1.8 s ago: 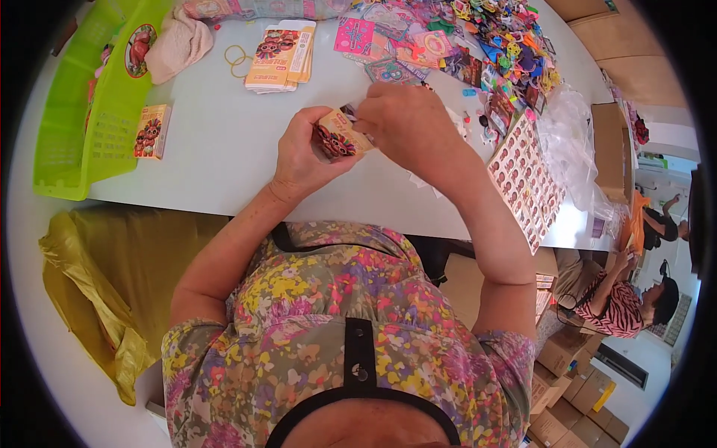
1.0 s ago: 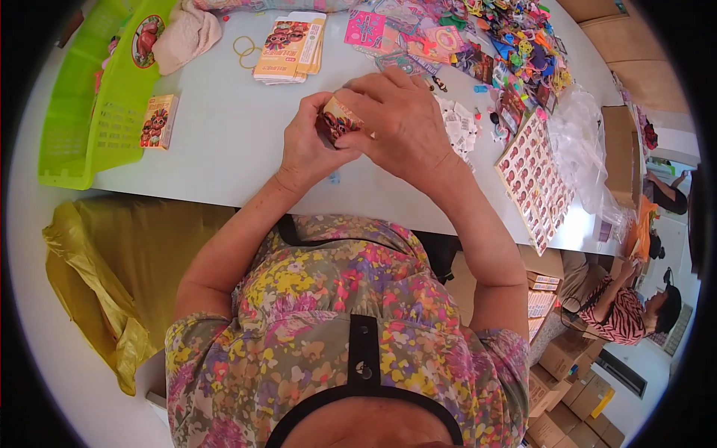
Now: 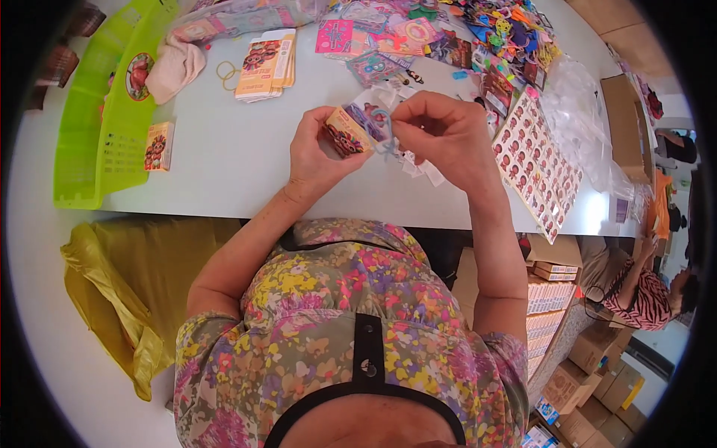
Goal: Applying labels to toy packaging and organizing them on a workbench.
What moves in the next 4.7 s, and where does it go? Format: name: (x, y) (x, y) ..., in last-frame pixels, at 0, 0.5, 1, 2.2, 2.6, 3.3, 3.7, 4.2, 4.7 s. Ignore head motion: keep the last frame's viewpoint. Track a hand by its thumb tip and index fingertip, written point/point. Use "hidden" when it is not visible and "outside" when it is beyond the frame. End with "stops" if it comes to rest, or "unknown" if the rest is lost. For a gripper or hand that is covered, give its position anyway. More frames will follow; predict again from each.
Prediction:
orange cartoon toy box: (348, 132) (354, 138) (347, 138) (350, 133) (351, 132) (356, 133) (364, 139) stops
purple printed card: (365, 119) (361, 120) (354, 130) (358, 125) (360, 123) (371, 122) (380, 129) stops
small yellow-backed sticker: hidden hidden hidden (529, 135) (458, 157) (480, 165) (473, 129) (392, 128) hidden
small white barcode packet: hidden hidden hidden hidden hidden (466, 168) (459, 133) (399, 134) hidden
left hand: (367, 151)/(335, 112) (372, 158)/(342, 119) (362, 160)/(331, 116) (365, 157)/(332, 116) (366, 155)/(332, 114) (373, 155)/(342, 111) (375, 158)/(351, 115) (380, 160)/(358, 118) unknown
right hand: (393, 131)/(392, 129) (391, 140)/(384, 136) (517, 154)/(524, 145) (534, 135)/(530, 139) (469, 164)/(471, 160) (473, 171)/(471, 167) (464, 133)/(458, 126) (412, 134)/(406, 113) (455, 193)/(461, 188)

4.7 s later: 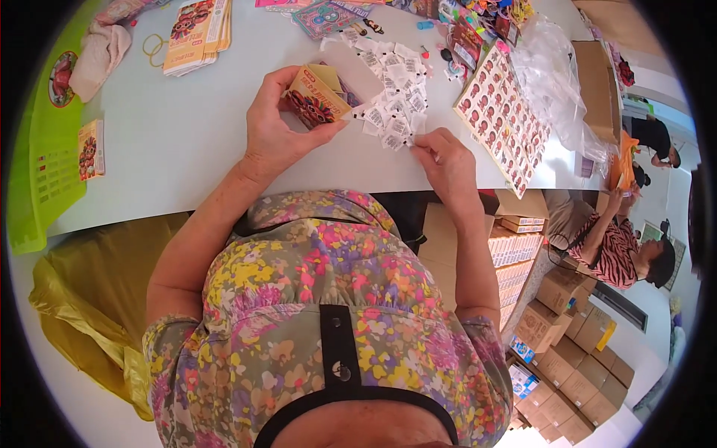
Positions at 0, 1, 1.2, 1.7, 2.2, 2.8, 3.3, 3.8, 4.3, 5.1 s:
orange cartoon toy box: (313, 102) (311, 102) (301, 98) (314, 149) (311, 169) (334, 175) (116, 130) (119, 125) (159, 125) (181, 117)
orange cartoon toy box: (91, 150) (91, 150) (91, 150) (91, 150) (91, 150) (91, 150) (91, 150) (93, 139) (124, 131) (184, 140)
purple printed card: (328, 85) (326, 89) (305, 86) hidden hidden hidden hidden hidden hidden hidden
right hand: (416, 150)/(422, 144) (339, 120)/(350, 80) (316, 110)/(331, 80) (336, 140)/(340, 125) (331, 152)/(330, 136) (364, 157)/(359, 147) (359, 155)/(354, 119) (348, 154)/(341, 138) stops

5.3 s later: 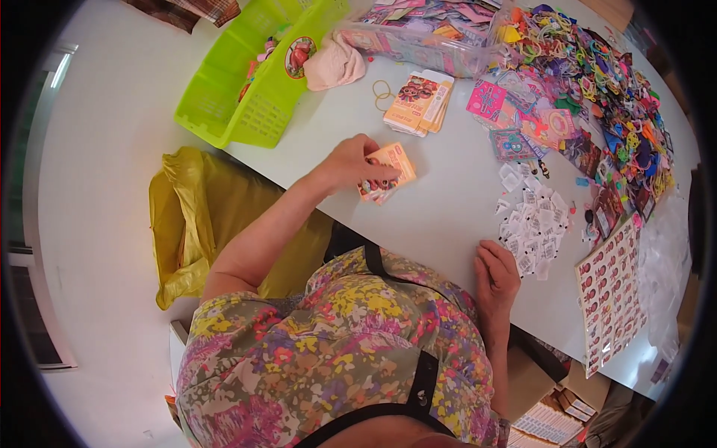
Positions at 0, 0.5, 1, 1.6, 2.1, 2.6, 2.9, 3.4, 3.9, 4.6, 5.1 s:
orange cartoon toy box: (388, 171) (335, 101) (316, 81) (320, 112) (337, 107) (316, 91) (325, 87) (312, 106) (491, 300) (563, 401) hidden
orange cartoon toy box: (378, 190) (326, 92) (311, 73) (310, 85) (310, 85) (308, 83) (321, 80) (316, 94) (491, 280) (566, 394) hidden
left hand: (397, 175)/(377, 155) (339, 113)/(321, 84) (318, 84)/(307, 61) (388, 104)/(379, 72) (343, 123)/(332, 98) (315, 98)/(304, 86) (320, 106)/(304, 88) (322, 105)/(311, 90) (469, 268)/(494, 252) (498, 286)/(524, 282) (477, 247)/(492, 239)

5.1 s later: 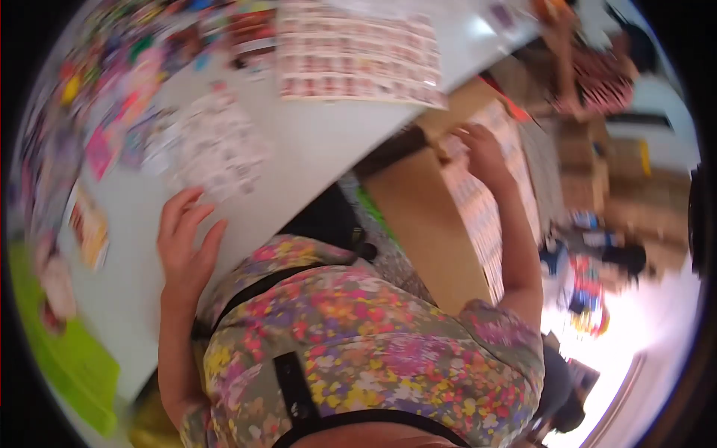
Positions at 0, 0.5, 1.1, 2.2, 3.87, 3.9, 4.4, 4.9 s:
orange cartoon toy box with open flaps: (87, 224) (93, 212) (91, 229) (206, 244) (175, 244) (166, 255) (152, 248) (160, 239)
left hand: (217, 221)/(208, 207) (99, 229)/(79, 237) (101, 239)/(94, 239) (205, 245)/(167, 225) (201, 258)/(150, 227) (198, 257)/(138, 230) (188, 251)/(129, 230) (192, 237)/(141, 225)
right hand: (471, 149)/(457, 129) (332, 165)/(320, 160) (204, 188)/(184, 176) (219, 212)/(212, 197) (204, 192)/(199, 190) (192, 201)/(187, 199) (166, 115)/(157, 119) (148, 128)/(141, 119)

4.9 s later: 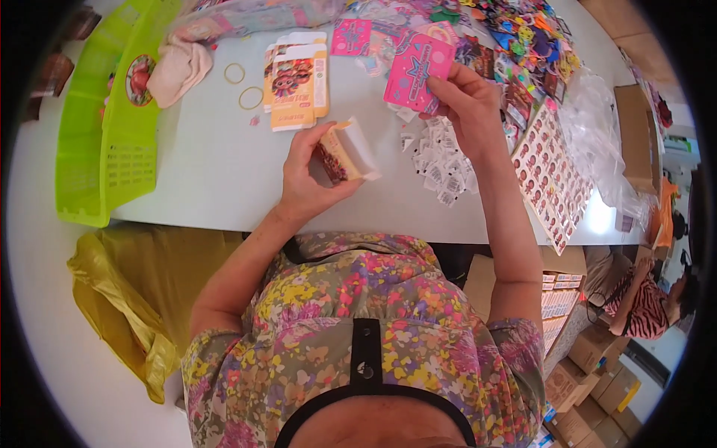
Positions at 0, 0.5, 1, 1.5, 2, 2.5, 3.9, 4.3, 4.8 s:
orange cartoon toy box with open flaps: (343, 155) (352, 151) (358, 159) (353, 159) (349, 153) (358, 175) (330, 147) (344, 147) (349, 148)
pink printed card: (418, 73) (395, 109) (399, 128) (391, 129) (369, 129) (376, 168) (338, 140) (353, 137) (358, 135)
small yellow-backed sticker: hidden hidden hidden hidden hidden hidden (542, 156) (539, 153) (458, 131)
left hand: (358, 178)/(331, 126) (369, 162)/(342, 120) (374, 171)/(351, 129) (374, 178)/(344, 132) (368, 170)/(329, 126) (368, 186)/(359, 143) (348, 169)/(321, 120) (363, 171)/(331, 119) (366, 171)/(335, 118)
right hand: (431, 83)/(425, 68) (406, 112)/(424, 86) (406, 114)/(415, 116) (404, 107)/(414, 115) (380, 134)/(386, 130) (387, 200)/(386, 178) (545, 158)/(542, 157) (540, 154)/(541, 154) (459, 140)/(466, 130)

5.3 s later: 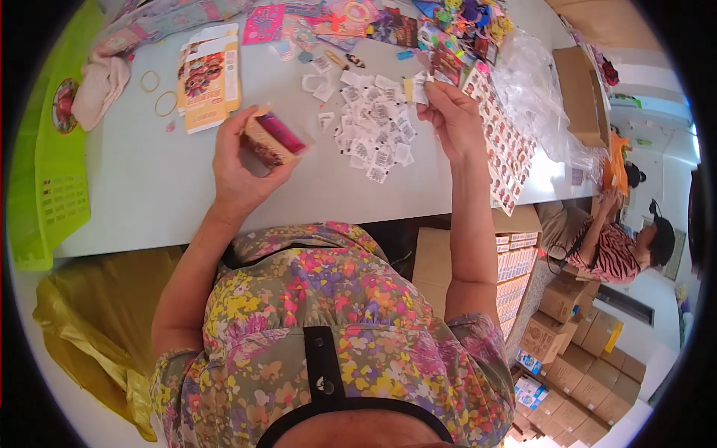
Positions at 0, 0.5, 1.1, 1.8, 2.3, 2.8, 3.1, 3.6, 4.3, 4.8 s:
orange cartoon toy box with open flaps: (271, 139) (279, 140) (261, 131) (273, 138) (273, 131) (276, 121) (276, 125) (276, 123) (271, 120) (267, 119)
pink printed card: (282, 132) (286, 115) (273, 124) (282, 133) (288, 122) (293, 104) (292, 108) (295, 105) (287, 104) (281, 103)
green plastic toy: hidden hidden hidden outside outside (289, 87) (299, 89) (304, 92) (281, 101) hidden
left hand: (293, 158)/(259, 110) (297, 153)/(267, 114) (280, 148)/(240, 106) (285, 156)/(259, 108) (289, 147)/(258, 104) (293, 139)/(258, 97) (292, 140)/(259, 99) (288, 141)/(260, 97) (292, 139)/(253, 92) (290, 138)/(250, 93)
right hand: (428, 87)/(417, 84) (310, 125)/(299, 121) (309, 5)/outside outside outside (288, 76)/(286, 78) (298, 79)/(301, 73) (304, 84)/(304, 71) (300, 55)/(278, 49) (295, 71)/(280, 58)

